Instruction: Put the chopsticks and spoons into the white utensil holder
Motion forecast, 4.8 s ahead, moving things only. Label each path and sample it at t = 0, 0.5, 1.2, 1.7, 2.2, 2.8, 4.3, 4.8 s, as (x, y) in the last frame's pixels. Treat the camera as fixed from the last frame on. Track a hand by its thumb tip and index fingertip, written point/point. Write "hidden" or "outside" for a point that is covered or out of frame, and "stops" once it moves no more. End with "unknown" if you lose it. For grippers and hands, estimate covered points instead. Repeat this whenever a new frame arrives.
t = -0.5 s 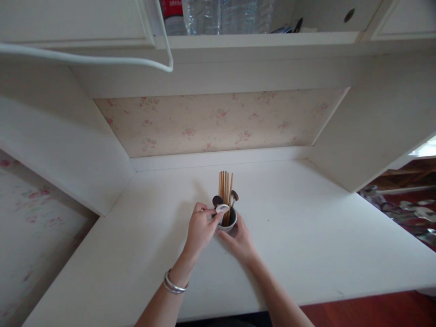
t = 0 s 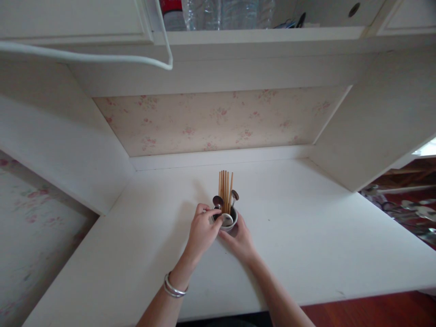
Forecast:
white perforated utensil holder: (229, 223) (225, 220) (280, 190) (283, 191) stops
bunch of wooden chopsticks: (224, 190) (225, 190) (295, 165) (299, 165) (304, 166) stops
long metal spoon: (218, 203) (219, 203) (282, 174) (286, 174) (291, 175) stops
long metal spoon: (234, 198) (235, 198) (301, 173) (305, 174) (309, 175) stops
white ceramic soup spoon: (226, 220) (226, 220) (285, 185) (290, 186) (295, 187) stops
left hand: (221, 216)/(222, 211) (201, 230)/(203, 228) (205, 241)/(209, 242) (205, 241)/(209, 241) (205, 240)/(209, 241) (208, 234)/(212, 234) (203, 241)/(213, 237) (203, 241)/(213, 237)
right hand: (219, 231)/(228, 209) (219, 231)/(229, 209) (276, 191)/(287, 184) unknown

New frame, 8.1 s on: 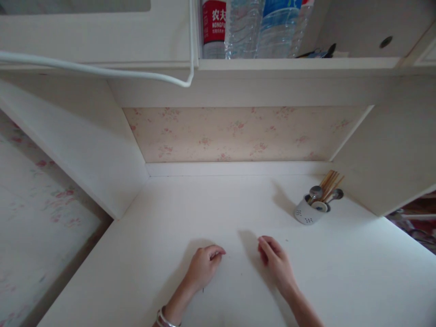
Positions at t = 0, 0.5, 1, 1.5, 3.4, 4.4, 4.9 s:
white perforated utensil holder: (310, 212) (310, 212) (274, 233) hidden (232, 285) (224, 255) (196, 194)
bunch of wooden chopsticks: (329, 185) (329, 185) (270, 198) (194, 235) (176, 209) (172, 197) (169, 201)
long metal spoon: (315, 193) (315, 193) (267, 206) hidden hidden hidden hidden
long metal spoon: (336, 195) (336, 195) (280, 201) hidden hidden hidden hidden
white ceramic soup spoon: (320, 206) (320, 206) (280, 215) hidden hidden (160, 195) (160, 195)
left hand: (220, 255)/(227, 255) (221, 255)/(227, 254) (222, 244)/(220, 232) (203, 228)/(210, 225) (172, 191)/(166, 186) (180, 212)/(179, 204) (187, 275)/(187, 264)
right hand: (261, 238)/(260, 243) (304, 211)/(335, 210) (271, 226)/(269, 222) unknown

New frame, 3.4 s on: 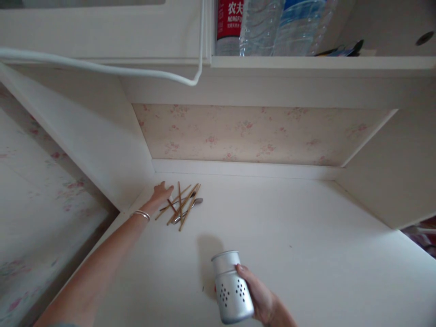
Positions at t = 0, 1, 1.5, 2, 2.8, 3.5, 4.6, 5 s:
white perforated utensil holder: (232, 287) (225, 257) (200, 192) (199, 184) stops
bunch of wooden chopsticks: (180, 206) (176, 194) (173, 197) stops
left hand: (176, 188)/(170, 183) (183, 210)/(183, 202) (187, 272)/(188, 262) (188, 266)/(189, 261) (223, 254)/(210, 263) (220, 256)/(205, 266) (226, 247)/(214, 255) (228, 248)/(216, 259)
right hand: (238, 265)/(221, 274) (231, 253)/(225, 241) (195, 200)/(204, 187) (198, 202)/(210, 188) (230, 263)/(231, 274) (229, 262)/(229, 273) (227, 257)/(227, 266) (228, 257)/(227, 266)

